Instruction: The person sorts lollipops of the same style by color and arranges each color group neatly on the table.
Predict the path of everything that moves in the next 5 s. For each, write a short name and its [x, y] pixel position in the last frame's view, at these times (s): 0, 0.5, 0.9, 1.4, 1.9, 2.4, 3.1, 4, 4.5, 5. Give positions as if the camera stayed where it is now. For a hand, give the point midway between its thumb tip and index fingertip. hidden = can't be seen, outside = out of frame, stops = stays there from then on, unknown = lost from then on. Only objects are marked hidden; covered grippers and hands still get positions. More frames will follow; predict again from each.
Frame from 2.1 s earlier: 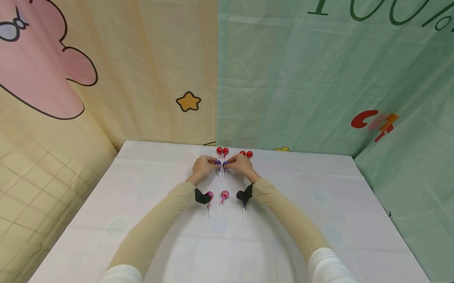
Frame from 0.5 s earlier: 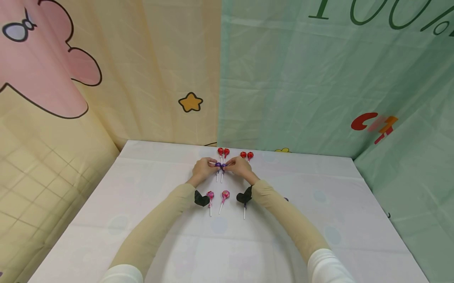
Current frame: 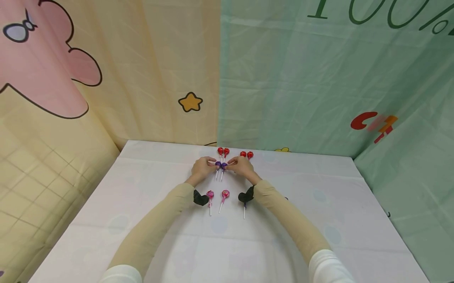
left hand: [215, 164] [216, 164] [216, 164] [216, 165] [216, 163] [214, 163] [222, 170] [245, 189] [249, 193] [249, 198]
right hand: [225, 166] [226, 167] [225, 167] [226, 167] [226, 167] [232, 166] [247, 170] [269, 184] [278, 192] [284, 202]

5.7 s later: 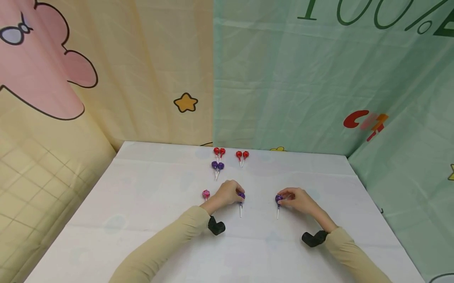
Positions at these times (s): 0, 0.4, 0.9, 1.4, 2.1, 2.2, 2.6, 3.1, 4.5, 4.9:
purple lollipop: [241, 197] [241, 197] [242, 197] [242, 197] [242, 196] [243, 194] [244, 192] [240, 185] [239, 167] [238, 166]
purple lollipop: [278, 200] [278, 200] [278, 200] [278, 200] [274, 198] [274, 198] [269, 194] [264, 187] [249, 169] [247, 167]
left hand: [243, 198] [243, 198] [243, 198] [243, 197] [244, 197] [244, 196] [245, 193] [241, 184] [238, 165] [239, 165]
right hand: [278, 200] [278, 200] [278, 200] [277, 200] [274, 198] [273, 198] [268, 194] [264, 187] [248, 168] [246, 166]

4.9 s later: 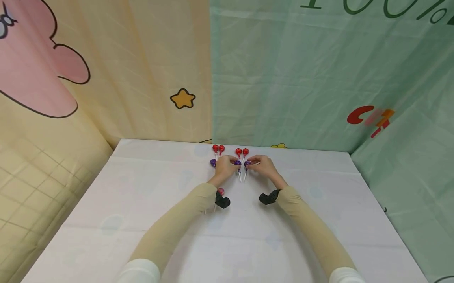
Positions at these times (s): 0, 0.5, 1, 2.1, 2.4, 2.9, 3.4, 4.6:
left hand: [238, 163] [238, 164] [238, 165] [237, 160] [235, 159] [231, 160] [220, 166] [206, 186]
right hand: [246, 164] [245, 165] [244, 166] [247, 165] [250, 165] [251, 168] [241, 176] [220, 191]

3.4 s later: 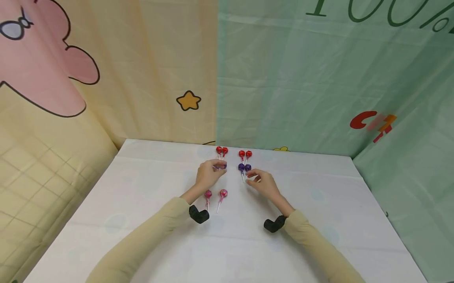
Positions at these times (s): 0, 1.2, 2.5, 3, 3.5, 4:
pink lollipop: [208, 195] [208, 196] [209, 194] [213, 188] [214, 183] [216, 182]
pink lollipop: [223, 195] [223, 195] [223, 194] [224, 190] [225, 184] [224, 183]
left hand: [225, 167] [210, 187] [209, 193] [213, 187] [214, 182] [215, 180]
right hand: [245, 178] [224, 192] [221, 194] [222, 189] [223, 184] [222, 182]

